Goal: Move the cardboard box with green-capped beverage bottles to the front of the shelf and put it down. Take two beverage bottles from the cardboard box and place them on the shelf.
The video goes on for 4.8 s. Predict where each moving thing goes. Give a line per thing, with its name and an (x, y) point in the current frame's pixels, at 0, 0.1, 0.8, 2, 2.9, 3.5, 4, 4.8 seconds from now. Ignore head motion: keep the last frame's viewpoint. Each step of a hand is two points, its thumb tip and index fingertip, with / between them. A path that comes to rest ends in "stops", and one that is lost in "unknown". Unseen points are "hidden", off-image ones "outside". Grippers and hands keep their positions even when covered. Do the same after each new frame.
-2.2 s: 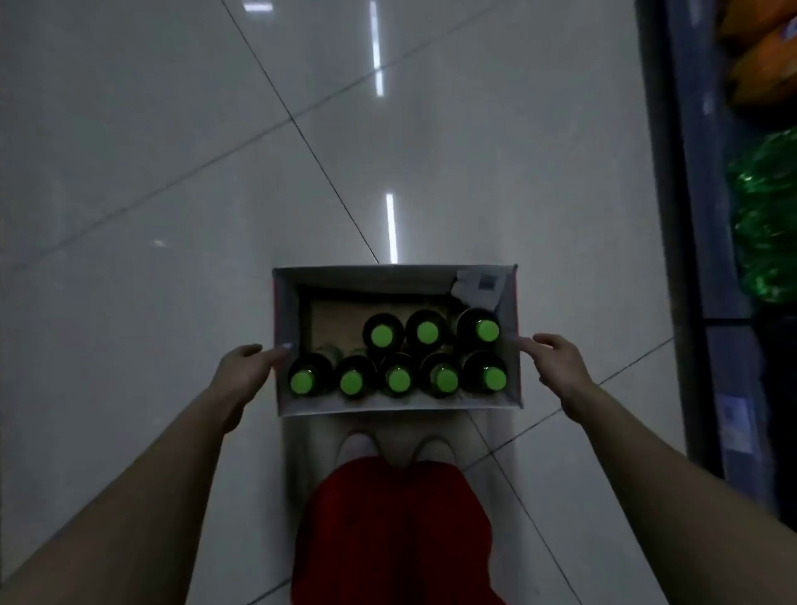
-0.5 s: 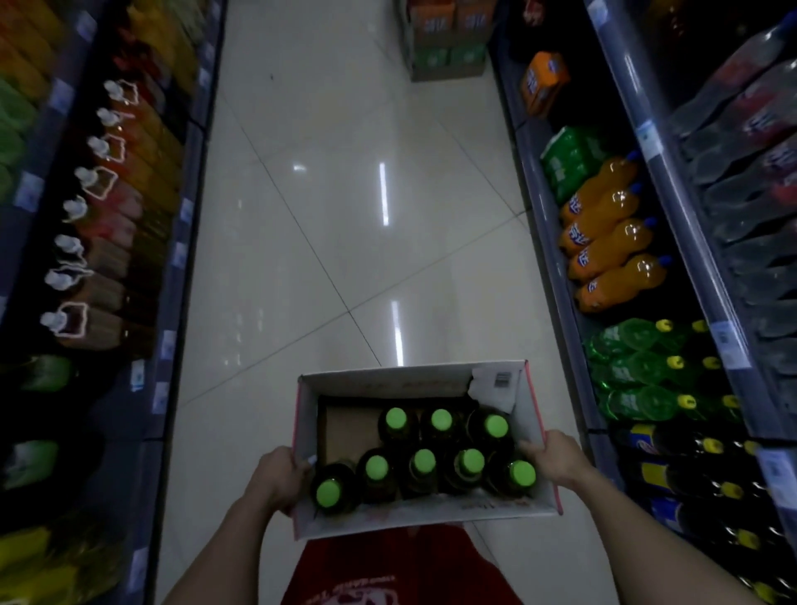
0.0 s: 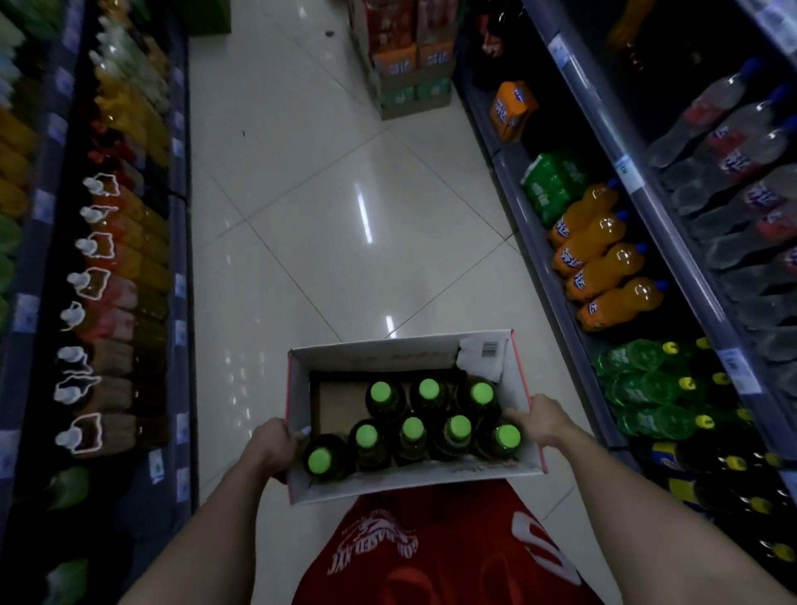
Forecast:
open cardboard box: (412, 415) (407, 381) (391, 140) outside (442, 140) (449, 129) stops
green-capped green tea bottle: (385, 398) (385, 398) (385, 398) (385, 398) (385, 398) (385, 398) (436, 161) outside
green-capped green tea bottle: (428, 397) (428, 397) (428, 397) (428, 397) (428, 397) (428, 397) (442, 171) outside
left hand: (310, 428)/(295, 445) (307, 398)/(293, 414) (313, 179)/(302, 195) outside (426, 129)/(416, 129) (430, 134)/(437, 126) (429, 165)/(448, 166) outside
right hand: (505, 411)/(517, 424) (498, 383)/(510, 392) (472, 200)/(482, 209) (470, 97)/(467, 114) (442, 199)/(438, 208) (455, 185)/(466, 188) (434, 169)/(449, 167) outside

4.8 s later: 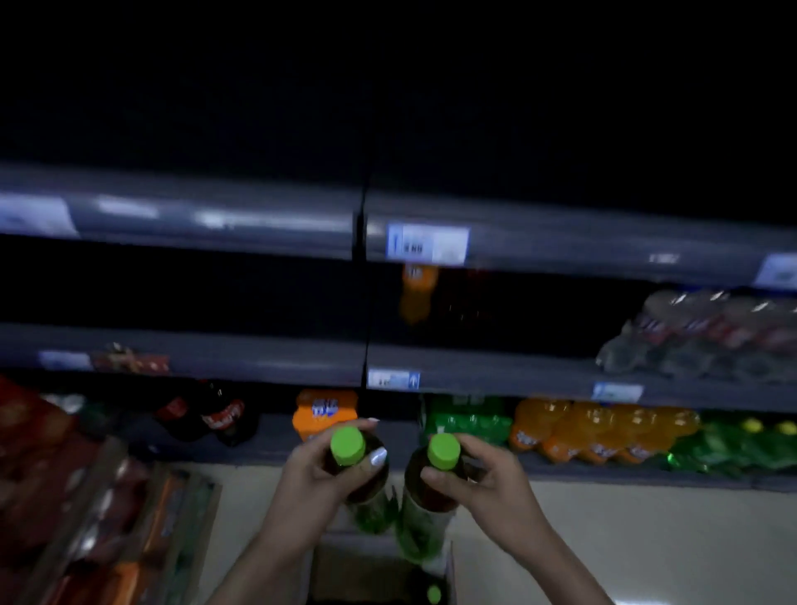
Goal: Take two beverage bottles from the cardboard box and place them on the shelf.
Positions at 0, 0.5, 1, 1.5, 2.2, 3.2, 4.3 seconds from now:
green-capped green tea bottle: (364, 480) hidden hidden outside outside outside outside
green-capped green tea bottle: (430, 496) hidden hidden outside outside outside outside

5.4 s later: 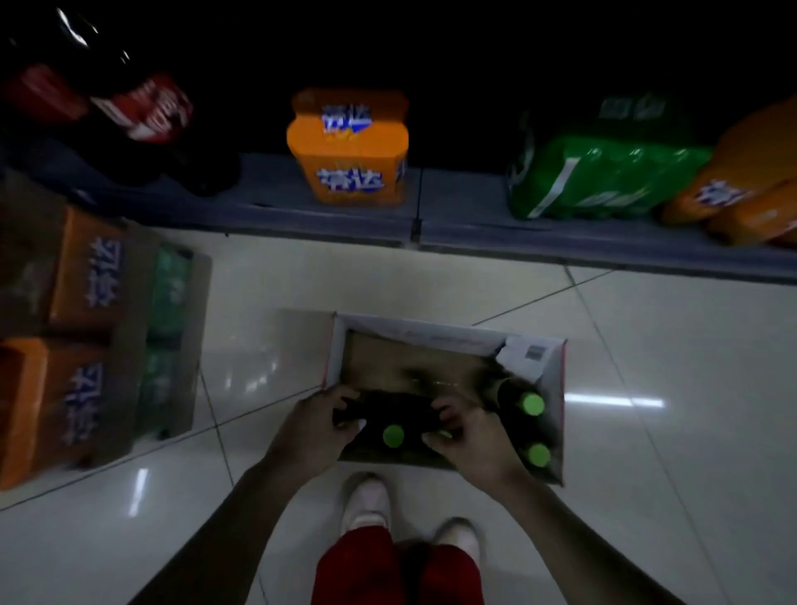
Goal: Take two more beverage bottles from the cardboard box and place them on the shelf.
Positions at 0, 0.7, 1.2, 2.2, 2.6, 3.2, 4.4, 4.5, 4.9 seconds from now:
green-capped green tea bottle: (395, 423) (401, 408) hidden hidden hidden hidden hidden hidden hidden
right hand: (422, 439)/(430, 409) (390, 412)/(397, 383) unknown

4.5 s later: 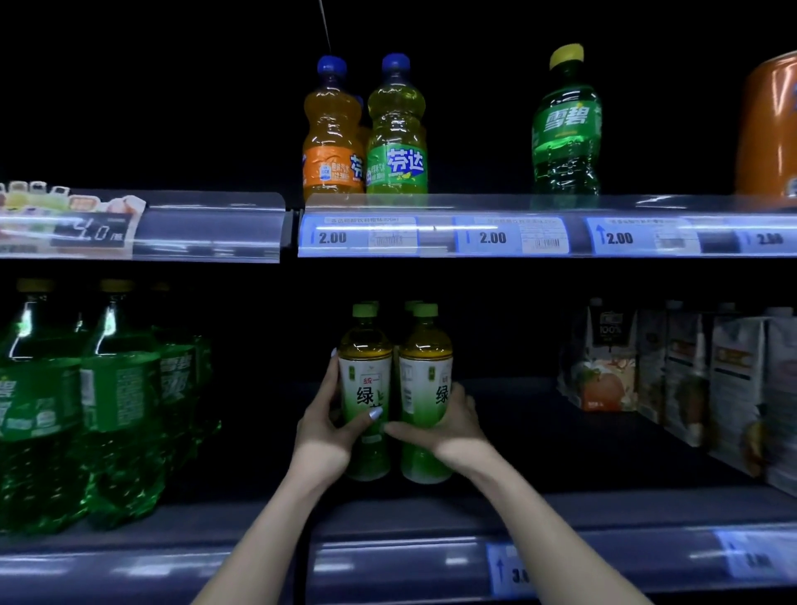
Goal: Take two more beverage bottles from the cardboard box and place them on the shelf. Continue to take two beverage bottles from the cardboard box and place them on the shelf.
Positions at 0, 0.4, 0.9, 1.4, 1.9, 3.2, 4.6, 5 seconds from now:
green-capped green tea bottle: hidden hidden hidden hidden hidden outside (508, 429) (501, 404)
green-capped green tea bottle: hidden hidden hidden hidden hidden outside (584, 417) (559, 398)
left hand: (376, 412)/(341, 349) (377, 413)/(338, 347) (376, 415)/(323, 360) outside unknown
right hand: (386, 433)/(425, 388) (398, 439)/(430, 395) (395, 445)/(451, 386) outside unknown

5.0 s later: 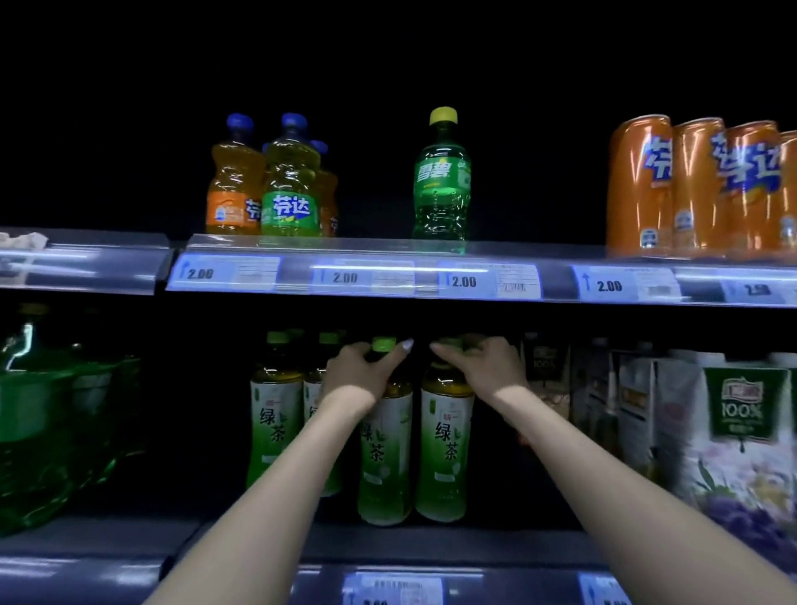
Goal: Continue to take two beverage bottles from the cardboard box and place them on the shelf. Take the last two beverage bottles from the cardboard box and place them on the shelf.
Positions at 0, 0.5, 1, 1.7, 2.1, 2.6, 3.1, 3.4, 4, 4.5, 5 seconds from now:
green-capped green tea bottle: (385, 434) (390, 431) (389, 409) (385, 400) (384, 397) (397, 388) stops
green-capped green tea bottle: (445, 430) (445, 429) (432, 413) (430, 404) (429, 402) (435, 390) stops
left hand: (409, 341)/(367, 343) (400, 420)/(375, 353) (402, 399)/(365, 345) (396, 430)/(374, 393) (397, 428)/(370, 398) outside/(339, 579) unknown
right hand: (427, 346)/(438, 347) (430, 432)/(455, 385) (418, 421)/(435, 380) (416, 440)/(432, 411) (415, 441)/(439, 411) outside/(361, 562) unknown

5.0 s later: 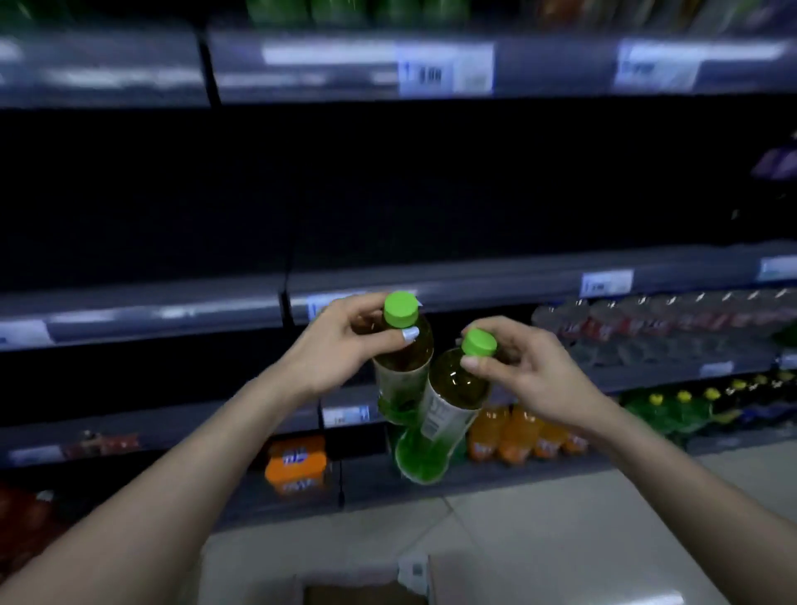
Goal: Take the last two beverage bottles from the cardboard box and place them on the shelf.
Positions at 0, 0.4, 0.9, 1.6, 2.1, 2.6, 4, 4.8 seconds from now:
green-capped green tea bottle: (402, 359) (396, 40) outside outside outside outside outside hidden
green-capped green tea bottle: (446, 408) (533, 32) outside outside outside outside outside hidden
left hand: (413, 337)/(420, 310) outside outside outside outside outside (385, 33)/(380, 11) outside
right hand: (462, 363)/(459, 341) outside outside outside outside outside outside (435, 576)/(445, 570)

